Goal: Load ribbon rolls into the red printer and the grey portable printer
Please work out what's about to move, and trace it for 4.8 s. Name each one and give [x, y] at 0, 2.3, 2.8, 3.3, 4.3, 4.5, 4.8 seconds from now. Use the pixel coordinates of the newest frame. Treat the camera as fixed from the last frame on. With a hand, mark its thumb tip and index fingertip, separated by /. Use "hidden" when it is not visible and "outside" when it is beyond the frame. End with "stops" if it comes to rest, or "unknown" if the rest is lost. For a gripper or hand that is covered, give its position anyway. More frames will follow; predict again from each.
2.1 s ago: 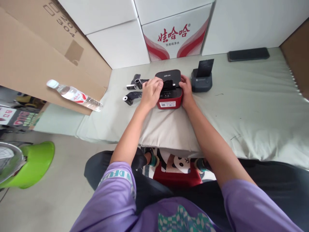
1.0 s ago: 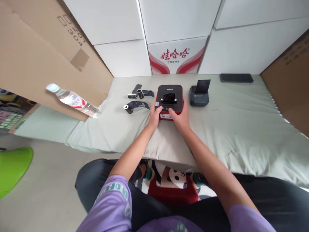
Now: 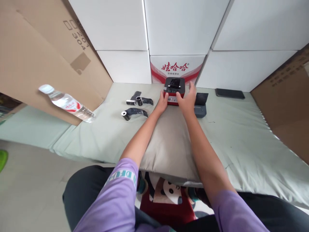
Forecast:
grey portable printer: [200, 109] [177, 114] [177, 114] [176, 115] [177, 117] [176, 118] [174, 117]
black ribbon roll with white core: [201, 99] [179, 106] [178, 105] [178, 107] [178, 108] stops
left hand: [169, 93]/[165, 88] [168, 108]/[171, 108] [166, 110]/[170, 108] [164, 116]/[171, 112] [165, 112]/[173, 106] [165, 110]/[171, 100] [164, 108]/[169, 103]

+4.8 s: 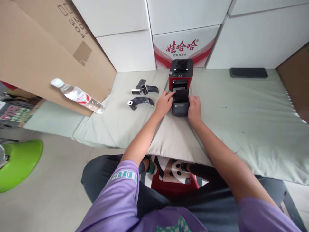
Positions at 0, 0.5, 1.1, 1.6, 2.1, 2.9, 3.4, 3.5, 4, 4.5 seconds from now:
black ribbon roll with white core: [181, 96] [182, 99] [182, 93] [128, 81] [121, 98] [133, 94] [136, 93] [136, 93] [136, 95] [134, 96]
left hand: [171, 97]/[176, 91] [177, 98]/[179, 96] [179, 96]/[179, 91] [128, 83]/[127, 84] [123, 98]/[122, 101] [138, 104]/[133, 102] [130, 93]/[129, 93] [134, 95]/[134, 92] [131, 103]/[134, 98] [133, 101]/[134, 93]
right hand: [192, 95]/[186, 98] [194, 96]/[183, 104] [192, 96]/[190, 90] stops

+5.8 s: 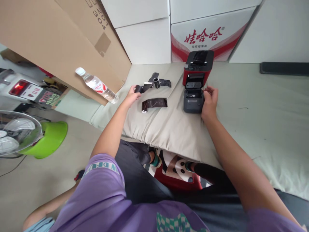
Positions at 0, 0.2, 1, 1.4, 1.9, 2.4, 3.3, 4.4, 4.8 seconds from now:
black ribbon roll with white core: [140, 89] [139, 88] [142, 87] [142, 84] [142, 86] [141, 82] [140, 84] [143, 89] [145, 88]
left hand: [141, 96]/[139, 87] [141, 95]/[137, 85] [141, 91]/[137, 86] [142, 83]/[138, 84] [139, 84]/[138, 84] [138, 81]/[135, 85] [144, 87]/[139, 87] [142, 94]/[140, 84] [144, 94]/[140, 90]

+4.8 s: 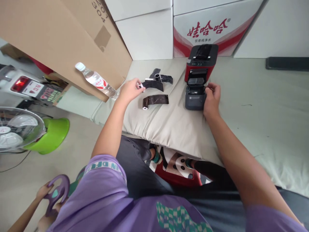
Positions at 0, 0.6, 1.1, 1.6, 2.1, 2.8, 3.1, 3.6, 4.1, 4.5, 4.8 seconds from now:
black ribbon roll with white core: [150, 101] [155, 96] [177, 85] [197, 90] [201, 89] [204, 88] [202, 87] stops
left hand: [145, 90]/[141, 86] [153, 101]/[154, 90] [180, 82]/[177, 84] [195, 90]/[199, 83] [195, 92]/[198, 87] [189, 82]/[194, 88] [187, 78]/[193, 73] [193, 87]/[194, 83] [193, 89]/[196, 83] [192, 87]/[194, 83] [185, 93]/[191, 84]
right hand: [206, 89]/[208, 85] [206, 88]/[208, 85] [206, 87]/[208, 84] [215, 87]/[216, 86] [216, 86]/[215, 86] [211, 85]/[208, 85] [213, 84]/[207, 79] [205, 86]/[205, 82] [202, 85]/[202, 82] [203, 86]/[206, 82] [193, 99]/[206, 87]

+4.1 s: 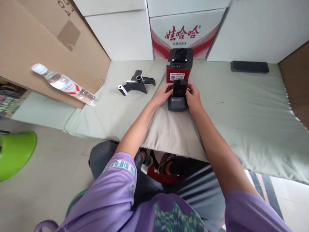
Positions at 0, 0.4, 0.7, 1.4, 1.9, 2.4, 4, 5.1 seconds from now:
red printer with black lid: [180, 65] [180, 65] [180, 65] [180, 65] [179, 66] [177, 70] [177, 94] [177, 93]
grey portable printer: [178, 101] [178, 101] [178, 100] [210, 70] [209, 76] stops
black ribbon roll with white core: [180, 88] [180, 88] [180, 89] [218, 59] [216, 62] stops
black ribbon roll with white core: [181, 55] [181, 55] [181, 55] [181, 55] [181, 55] [177, 60] [177, 87] [177, 87]
left hand: [175, 90]/[177, 85] [174, 89]/[175, 84] [168, 94]/[172, 85] [168, 95]/[171, 86] [167, 70]/[167, 68] [167, 69]/[172, 70] [166, 92]/[167, 73] [163, 88]/[168, 81]
right hand: [182, 87]/[182, 83] [183, 88]/[186, 84] [175, 100]/[187, 88] [197, 78]/[225, 61] [185, 69]/[196, 57] [174, 85]/[188, 66] [195, 87]/[186, 77] [195, 84]/[189, 76]

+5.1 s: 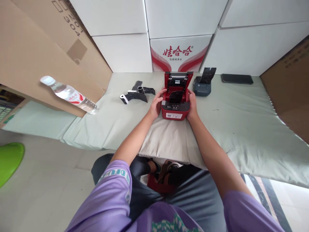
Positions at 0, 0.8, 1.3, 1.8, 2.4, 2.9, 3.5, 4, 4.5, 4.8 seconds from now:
black ribbon roll with white core: [129, 97] [129, 97] [129, 97] [129, 97] [129, 97] [129, 97] [129, 97] [129, 96] [134, 93] [159, 79]
black ribbon roll with white core: [176, 97] [174, 99] [158, 80] [138, 87] [121, 93] stops
left hand: [163, 97]/[168, 91] [173, 98]/[177, 98] [165, 88]/[164, 80] unknown

